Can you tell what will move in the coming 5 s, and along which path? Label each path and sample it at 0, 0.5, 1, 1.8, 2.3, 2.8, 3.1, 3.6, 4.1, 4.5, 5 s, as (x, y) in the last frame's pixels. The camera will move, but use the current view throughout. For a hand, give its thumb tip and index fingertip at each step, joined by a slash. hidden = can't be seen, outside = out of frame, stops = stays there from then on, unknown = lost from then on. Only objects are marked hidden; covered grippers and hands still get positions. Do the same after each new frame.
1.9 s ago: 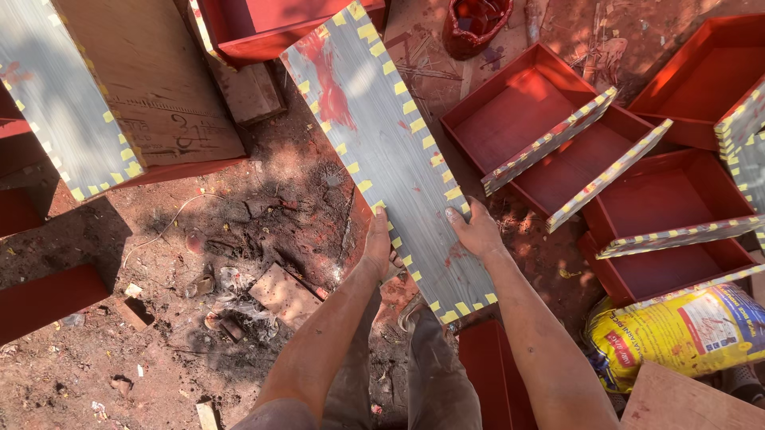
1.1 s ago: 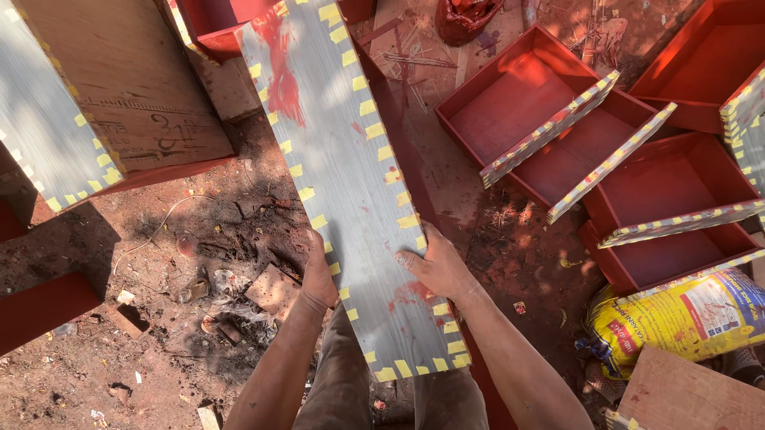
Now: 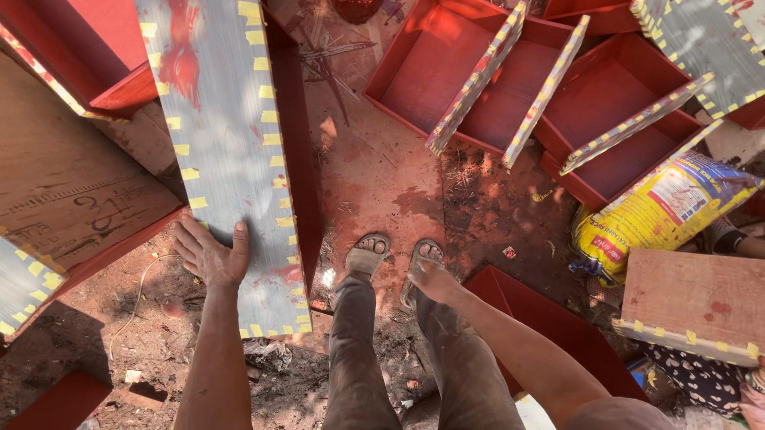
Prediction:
large red drawer with taped grey front: (239, 161) (255, 169) stops
small red drawer with paint-stained taped grey front: (445, 69) (445, 69) (445, 69) (445, 69) (445, 69) (434, 106) (443, 122) (446, 126) (443, 119) (439, 121) (427, 143)
left hand: (245, 224)/(182, 217) (324, 280)/(277, 266) (417, 311)/(399, 282) (424, 195)/(421, 159) (423, 210)/(423, 176) (433, 195)/(429, 192) (431, 189)/(430, 193) (439, 180)/(438, 189) (428, 162)/(432, 167) (426, 166)/(411, 144) (435, 187)/(421, 152)
right hand: (405, 271)/(418, 254) (493, 394)/(507, 391) outside (447, 270)/(448, 264) (447, 276)/(453, 267) (449, 283)/(454, 273) (455, 275)/(459, 264) (458, 233)/(476, 217) (435, 209)/(448, 196) (440, 218)/(450, 203) (421, 244)/(428, 227)

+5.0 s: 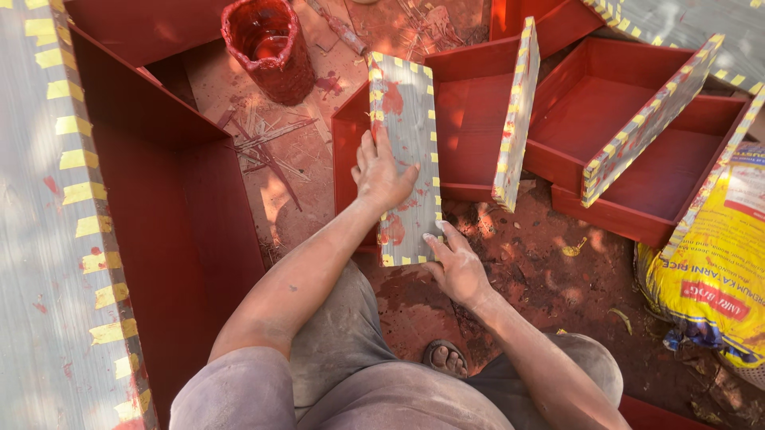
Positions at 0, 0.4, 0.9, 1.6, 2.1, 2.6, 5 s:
small red drawer with paint-stained taped grey front: (392, 161) (395, 154) (394, 172) (428, 218) (410, 210) (411, 196) (444, 238)
left hand: (413, 167)/(373, 122) (402, 162)/(365, 131) (407, 162)/(399, 163) (444, 221)/(413, 209) (449, 222)/(403, 217) (455, 189)/(411, 156) outside
right hand: (425, 265)/(425, 232) (426, 240)/(448, 209) (438, 231)/(438, 228) (489, 241)/(500, 224) (492, 250)/(506, 229) (546, 242)/(581, 214) (477, 251)/(492, 235)

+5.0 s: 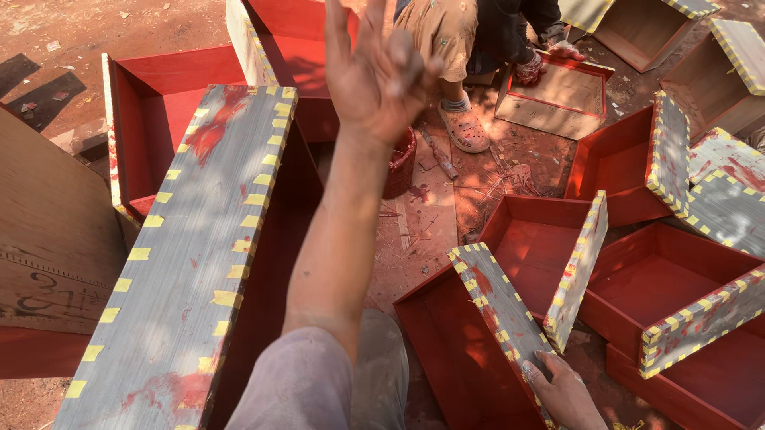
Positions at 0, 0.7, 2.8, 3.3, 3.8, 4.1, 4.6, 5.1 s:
small red drawer with paint-stained taped grey front: (484, 346) (506, 339) (509, 329) (502, 312) (482, 304) (488, 310) (493, 317) (513, 327)
left hand: (336, 42)/(407, 10) (502, 275)/(487, 240) unknown
right hand: (527, 363)/(543, 354) (518, 364)/(546, 346) (508, 369)/(534, 332) (510, 361)/(537, 327) (510, 352)/(543, 326) (550, 361)/(576, 365) (564, 358)/(578, 383) (596, 368)/(615, 384)

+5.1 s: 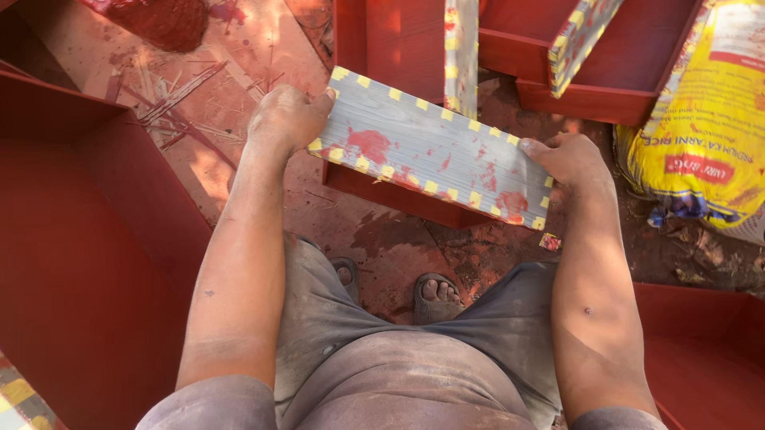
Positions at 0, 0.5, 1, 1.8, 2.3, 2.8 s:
small red drawer with paint-stained taped grey front: (428, 158) (421, 161) (433, 160) (444, 172) (441, 172) (436, 167)
left hand: (332, 92)/(311, 117) (321, 106)/(306, 130) (298, 150)/(310, 141) (305, 149)/(298, 133) (301, 148)/(300, 135) (295, 146)/(304, 136)
right hand: (525, 149)/(546, 152) (524, 140)/(541, 136) (529, 141)/(544, 137) (526, 144)/(541, 135) (525, 145)/(541, 147) (515, 141)/(536, 147)

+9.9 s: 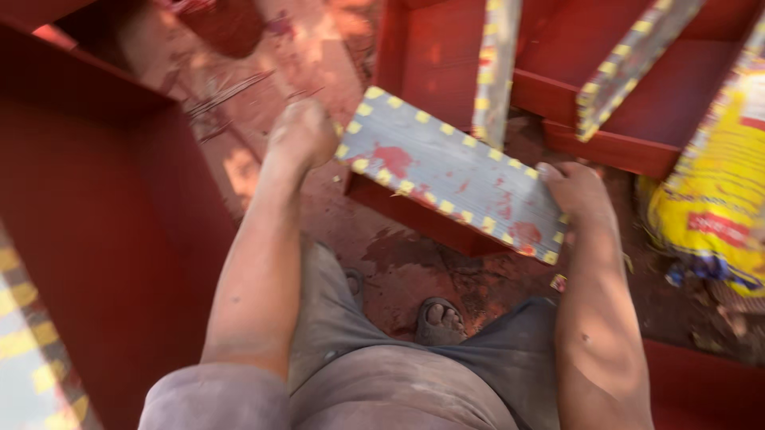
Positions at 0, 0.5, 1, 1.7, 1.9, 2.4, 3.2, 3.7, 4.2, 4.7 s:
small red drawer with paint-stained taped grey front: (445, 182) (451, 183) (451, 201) (449, 196) (450, 202) (447, 204) (447, 189) (451, 181) (452, 179) (440, 180)
left hand: (326, 124)/(322, 129) (320, 108)/(318, 109) (325, 115)/(322, 119) (331, 124)/(320, 121) (327, 117)/(319, 119) (308, 105)/(293, 107) (266, 70)/(252, 78) (294, 105)/(300, 98) (307, 122)/(300, 112) (348, 132)/(338, 148)
right hand: (548, 173)/(555, 177) (543, 165)/(555, 165) (541, 172)/(551, 174) (540, 172)/(549, 173) (543, 176)/(552, 180) (538, 173)/(547, 174) (538, 167)/(546, 169) (541, 161)/(550, 164) stops

